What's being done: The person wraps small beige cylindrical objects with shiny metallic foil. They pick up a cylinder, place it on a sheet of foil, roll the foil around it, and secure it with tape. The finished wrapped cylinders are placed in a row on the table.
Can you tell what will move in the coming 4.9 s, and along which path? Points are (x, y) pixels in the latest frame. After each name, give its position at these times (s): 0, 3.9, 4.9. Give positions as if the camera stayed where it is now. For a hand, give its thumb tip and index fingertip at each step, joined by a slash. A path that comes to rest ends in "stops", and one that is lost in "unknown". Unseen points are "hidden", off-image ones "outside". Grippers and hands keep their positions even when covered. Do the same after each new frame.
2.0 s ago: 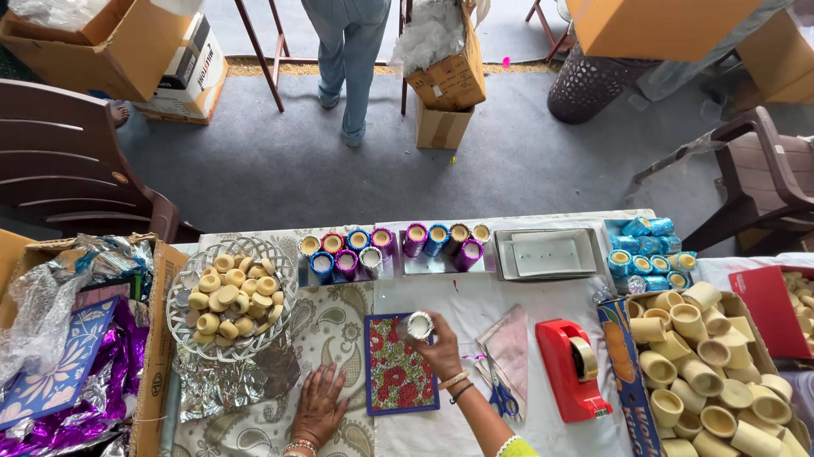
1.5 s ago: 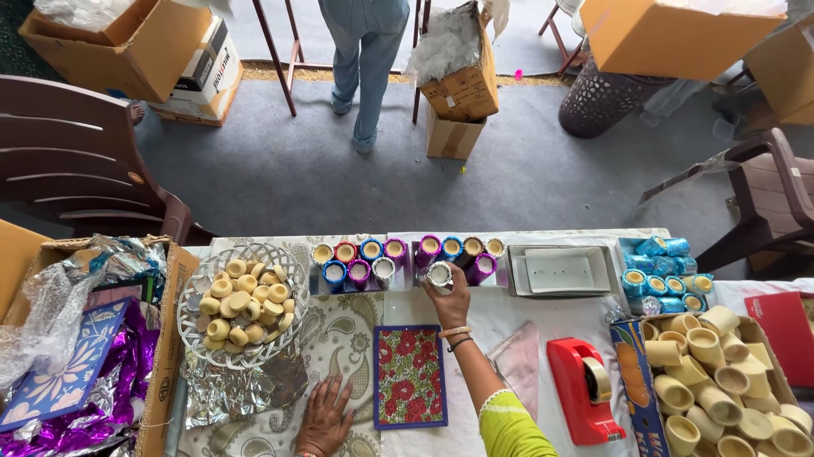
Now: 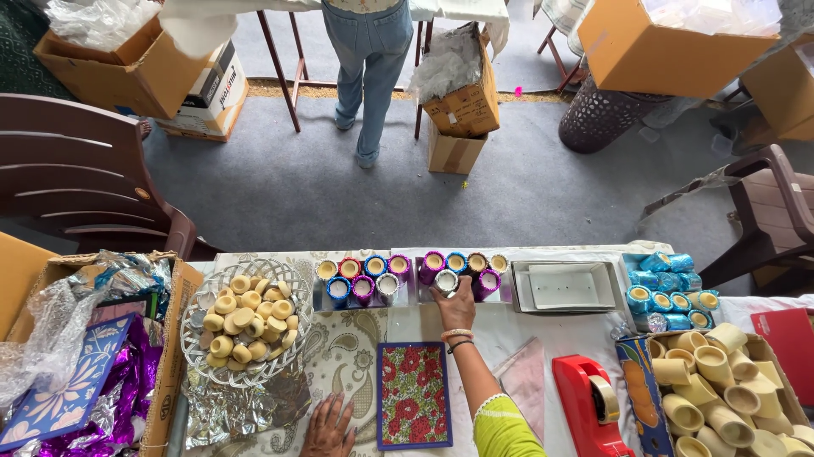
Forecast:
beige hollow cylinder: hidden outside (403, 395)
pink cloth: (525, 378) (525, 378) (420, 359)
left hand: (353, 426)/(351, 400) outside (386, 385)/(388, 382)
right hand: (431, 288)/(458, 281) (517, 412)/(532, 389) (430, 399)/(436, 376)

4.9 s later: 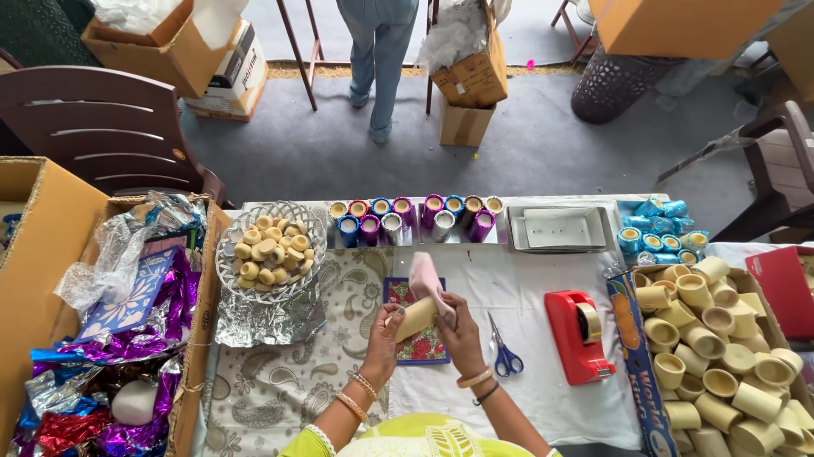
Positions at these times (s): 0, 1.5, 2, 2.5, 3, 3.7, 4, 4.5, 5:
beige hollow cylinder: (415, 319) (418, 323) (424, 334) (420, 329) (426, 322) (440, 304) (436, 315) (417, 327) (420, 334)
pink cloth: (429, 282) (424, 295) (424, 311) (416, 295) (470, 326) (402, 315) (443, 351) (439, 330) (434, 323)
left hand: (400, 309)/(401, 309) (408, 338)/(408, 314) (412, 343)/(415, 325) (432, 337)/(423, 321) (436, 341)/(428, 304) (451, 313)/(432, 282) (450, 326)/(432, 292) (424, 339)/(422, 303) (427, 355)/(427, 325)
right hand: (437, 317)/(443, 297) (439, 331)/(441, 312) (444, 333)/(442, 317) (430, 332)/(426, 314) (459, 303)/(448, 313) (446, 306)/(426, 296) (446, 316)/(437, 313) (432, 335)/(432, 318) (436, 351)/(427, 327)

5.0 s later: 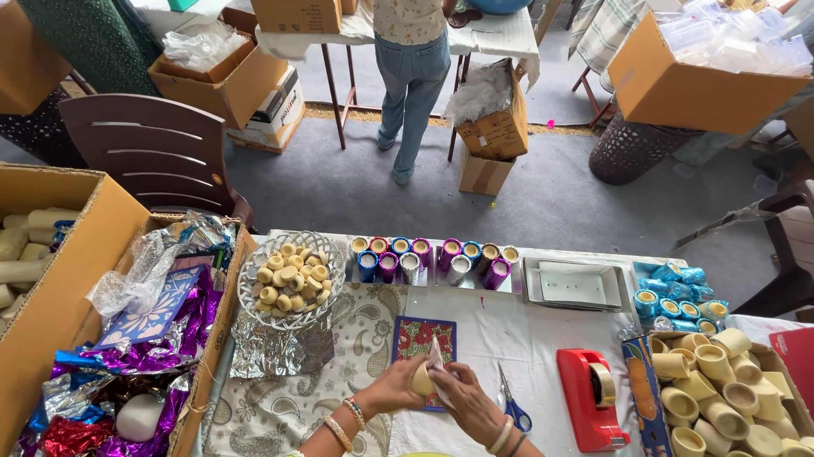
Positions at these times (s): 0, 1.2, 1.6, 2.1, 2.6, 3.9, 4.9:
beige hollow cylinder: (424, 378) (427, 368) (407, 360) (424, 373) (472, 368) (485, 358) (485, 358)
pink cloth: (439, 368) (418, 404) (430, 417) (530, 384) (520, 384) stops
purple and silver foil sheet: (281, 348) (281, 348) (281, 348) (281, 348) (281, 348) (402, 384) (425, 345)
left hand: (429, 401)/(432, 369) (438, 376)/(425, 348) (426, 374)/(411, 349) (437, 390)/(430, 359) (365, 368)/(343, 337) (372, 348)/(377, 345) (343, 357)/(326, 329)
right hand: (439, 398)/(432, 372) (440, 366)/(425, 355) (447, 391)/(437, 400) (493, 396)/(503, 363) (458, 378)/(471, 356) (424, 358)/(420, 357) (454, 347)/(448, 347)

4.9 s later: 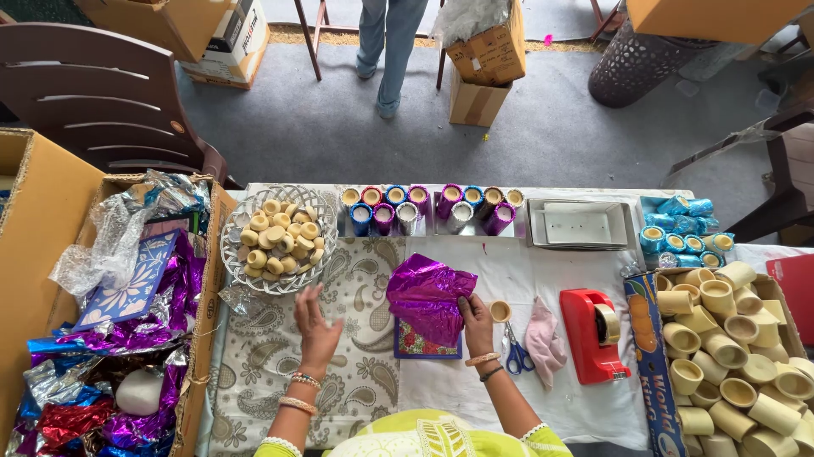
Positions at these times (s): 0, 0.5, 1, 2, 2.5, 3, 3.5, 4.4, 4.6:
purple and silver foil sheet: (430, 298) (414, 306) (393, 326) (254, 328) (258, 307) (269, 303) (217, 329) stops
left hand: (346, 316)/(326, 290) (385, 318)/(383, 311) (391, 355)/(395, 350) (283, 360)/(298, 326) (293, 323)/(300, 297) (298, 309)/(294, 282) (271, 341)/(272, 333) (72, 383)/(59, 387) (43, 391)/(33, 388)
right hand: (460, 298)/(453, 298) (458, 306)/(453, 302) (449, 312)/(454, 294) (309, 281)/(299, 272) (305, 264)/(297, 263) (310, 270)/(302, 270) (348, 310)/(340, 304) (398, 334)/(392, 331) (373, 337)/(366, 335)

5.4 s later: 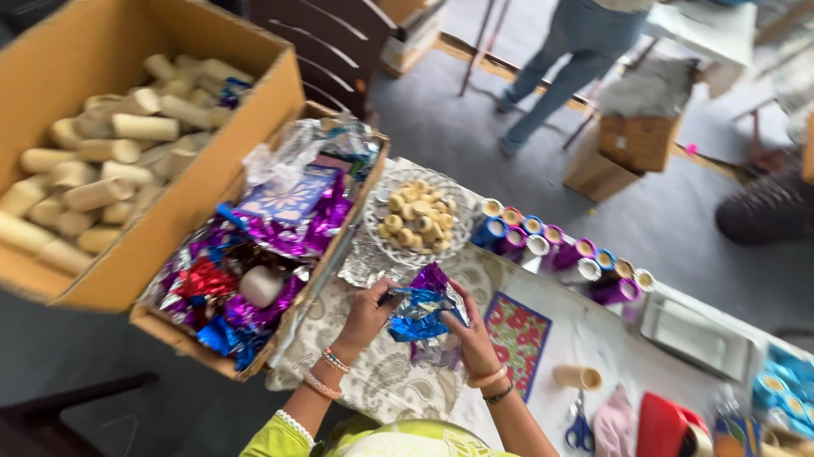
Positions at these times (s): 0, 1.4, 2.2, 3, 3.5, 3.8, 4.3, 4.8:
blue foil sheet: (422, 311) (268, 355) (239, 289) (249, 309) stops
white rounded paperweight: (261, 286) (261, 286) (280, 276) (274, 299) (268, 289) stops
brown and silver foil sheet: (249, 266) (249, 266) hidden (258, 258) (236, 239) (320, 279) (473, 320) (528, 346)
left hand: (398, 297)/(400, 290) (255, 355)/(252, 339) (237, 318)/(256, 285) (252, 266)/(247, 254) (216, 239)/(211, 242) (295, 259)/(285, 252) (464, 319)/(455, 309) (517, 350)/(517, 343)
right hand: (455, 312)/(450, 283) (308, 286)/(298, 283) (282, 305)/(283, 255) (285, 324)/(261, 285) (298, 317)/(291, 292) (347, 277)/(347, 244) (476, 330)/(481, 327) (503, 381)/(528, 359)

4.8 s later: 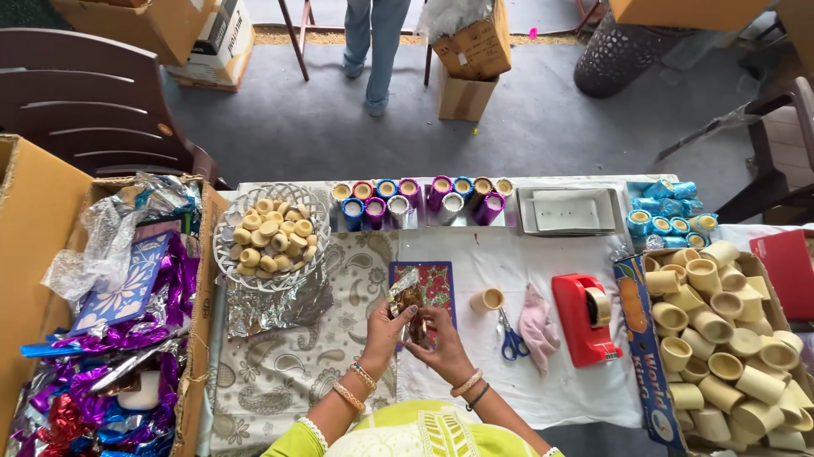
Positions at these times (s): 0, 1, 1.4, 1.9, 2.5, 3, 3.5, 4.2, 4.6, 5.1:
brown and silver foil sheet: (408, 305) (411, 311) (419, 305) (412, 323) (417, 309) stops
left hand: (412, 307)/(413, 300) (384, 336)/(386, 340) (395, 343)/(389, 342) (399, 348)/(394, 311) (390, 329)/(374, 297) (381, 331)/(372, 317) (373, 332)/(383, 325) (385, 340)/(382, 327) (382, 335)/(374, 325) (370, 322)/(359, 315)
right hand: (409, 344)/(421, 313) (412, 314)/(415, 308) (401, 314)/(399, 280) (415, 304)/(416, 270) (451, 335)/(443, 317) (413, 346)/(414, 308) (419, 340)/(417, 303) (399, 341)/(397, 305) stops

